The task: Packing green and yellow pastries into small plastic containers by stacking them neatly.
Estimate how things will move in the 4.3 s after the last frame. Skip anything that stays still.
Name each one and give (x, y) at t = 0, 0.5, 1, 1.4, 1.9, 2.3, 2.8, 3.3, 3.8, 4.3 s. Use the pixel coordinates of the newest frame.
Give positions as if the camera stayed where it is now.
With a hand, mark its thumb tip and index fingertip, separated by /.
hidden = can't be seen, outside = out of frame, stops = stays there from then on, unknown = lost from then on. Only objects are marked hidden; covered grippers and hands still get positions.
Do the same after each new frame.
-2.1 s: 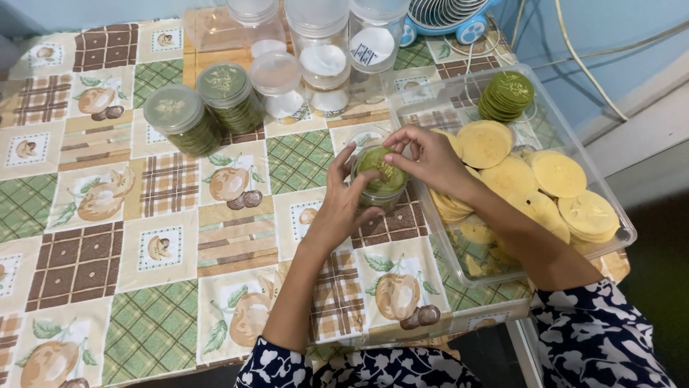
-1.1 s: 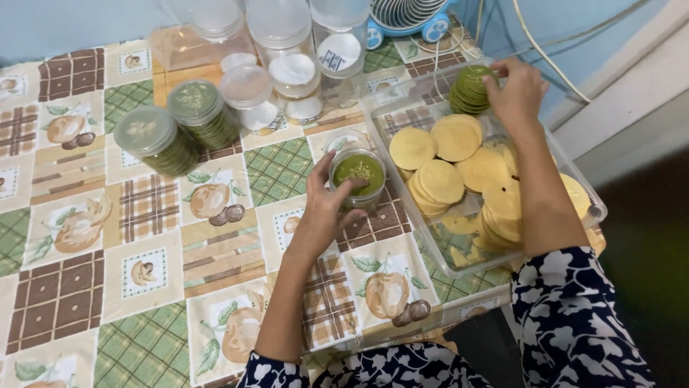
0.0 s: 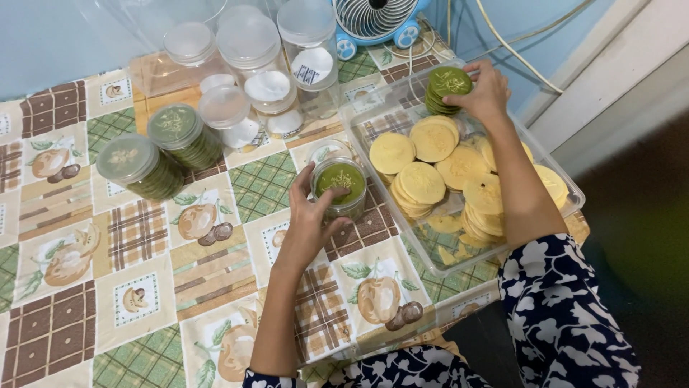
round green pastry: (451, 82) (450, 73) (345, 169) (332, 183) stops
round green pastry: hidden hidden (437, 85) (437, 85) (437, 85) (437, 85) (437, 85) (439, 83) (439, 84) (338, 160)
left hand: (352, 222)/(347, 195) (351, 222)/(346, 197) (352, 220)/(323, 182) (350, 222)/(330, 186) (349, 223)/(339, 188) (347, 221)/(343, 194) (349, 220)/(344, 194) (348, 220)/(344, 193) (348, 220)/(344, 193) (350, 222)/(321, 184)
right hand: (442, 98)/(465, 72) (445, 83)/(467, 62) (366, 187)/(353, 150) (352, 202)/(347, 176) (351, 202)/(349, 183) (396, 99)/(400, 86) (431, 89)/(461, 71) (431, 88)/(464, 73) (434, 89)/(462, 68) (366, 184)/(357, 146)

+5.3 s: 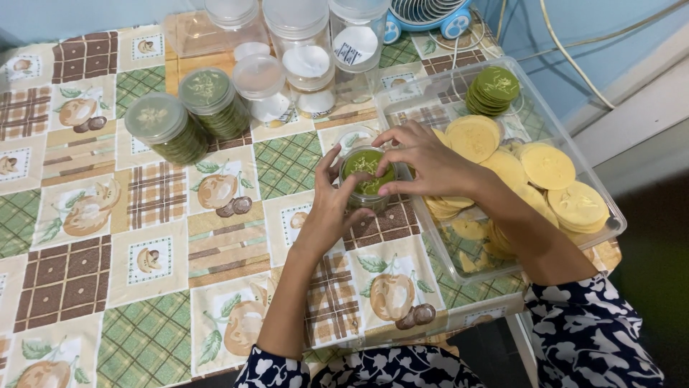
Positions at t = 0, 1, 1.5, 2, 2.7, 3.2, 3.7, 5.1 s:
round green pastry: (497, 84) (497, 84) (501, 82) (502, 81) (411, 126) (371, 171) stops
left hand: (377, 214)/(370, 179) (377, 211)/(376, 183) (376, 211)/(375, 184) (377, 212)/(376, 184) (379, 214)/(357, 170) (377, 216)/(365, 175) (375, 217)/(371, 182) (377, 213)/(373, 185)
right hand: (376, 198)/(382, 179) (488, 88)/(518, 79) (485, 91)/(517, 82) (481, 84)/(517, 77) (409, 156)/(425, 113) (380, 198)/(385, 170) (378, 196)/(386, 171) (477, 91)/(518, 76)

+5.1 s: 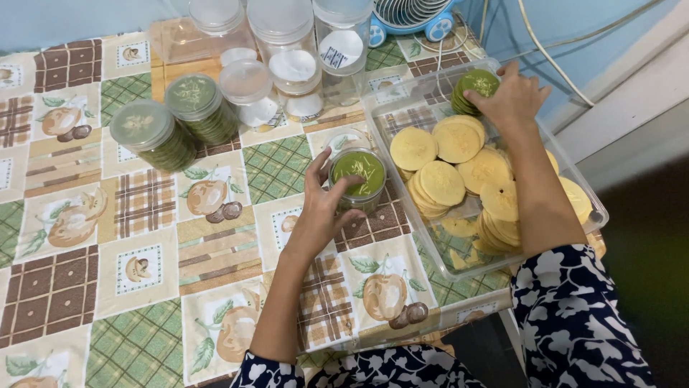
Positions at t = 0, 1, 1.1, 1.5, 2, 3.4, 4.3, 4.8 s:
round green pastry: (479, 85) (356, 170) (356, 170) (355, 174) (357, 173) (357, 173) hidden hidden
round green pastry: hidden (476, 86) (476, 86) (476, 86) (476, 86) (389, 124) (354, 172) (354, 170)
left hand: (366, 213)/(361, 186) (365, 215)/(348, 175) (365, 215)/(351, 175) (364, 216)/(360, 179) (364, 212)/(363, 181) (367, 214)/(347, 166) (365, 215)/(357, 177) (363, 216)/(361, 181)
right hand: (461, 92)/(500, 76) (362, 196)/(362, 162) (363, 196)/(362, 162) (363, 195)/(363, 172) (467, 85)/(486, 76) (393, 152)/(394, 113) (370, 193)/(355, 167) (388, 170)/(377, 182)

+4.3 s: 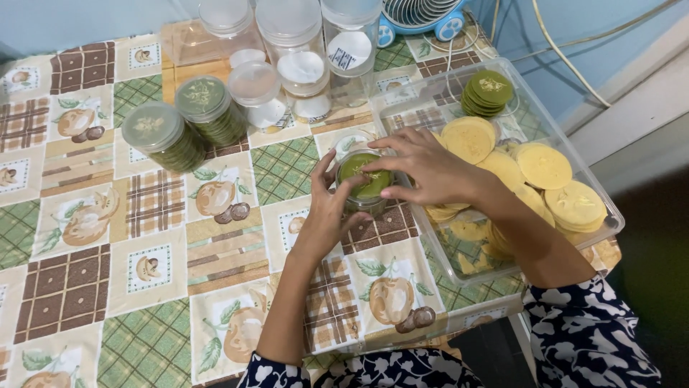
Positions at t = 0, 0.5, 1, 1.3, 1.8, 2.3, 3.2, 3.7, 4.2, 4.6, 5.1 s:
round green pastry: (491, 87) (491, 87) (491, 87) (491, 87) (494, 84) (494, 86) (477, 78) (366, 171) (363, 172) (342, 168) (342, 168)
clear plastic jar lid: (353, 145) (353, 145) (353, 145) (353, 145) (353, 145) (353, 145) (353, 145) (353, 145) (353, 145) (353, 145) (332, 136)
left hand: (375, 218)/(367, 180) (373, 218)/(371, 183) (375, 219)/(374, 185) (375, 216)/(374, 185) (375, 217)/(374, 186) (376, 216)/(374, 186) (374, 216)/(373, 186) (374, 217)/(351, 179) (373, 217)/(363, 177) (369, 218)/(371, 182) (352, 206)/(344, 170)
right hand: (380, 195)/(366, 169) (399, 173)/(387, 184) (425, 115)/(423, 109) (484, 80)/(505, 85) (473, 89)/(511, 82) (473, 99)/(510, 82) (459, 96)/(492, 66) (376, 203)/(372, 163) (376, 195)/(374, 169) (380, 162)/(367, 151) (372, 171)/(332, 136)

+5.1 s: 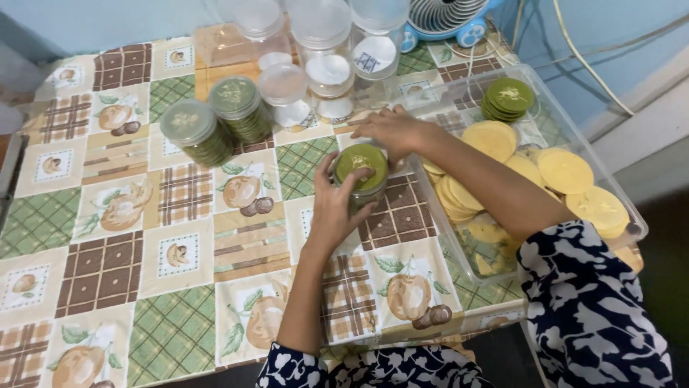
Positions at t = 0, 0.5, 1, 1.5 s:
clear plastic jar lid: (356, 138) (365, 128) (376, 138) (360, 166)
left hand: (375, 205)/(370, 170) (372, 207)/(366, 163) (375, 206)/(356, 161) (382, 208)/(324, 149)
right hand: (394, 173)/(356, 138) (372, 164)/(345, 116) (379, 163)/(398, 126) (369, 199)/(355, 144)

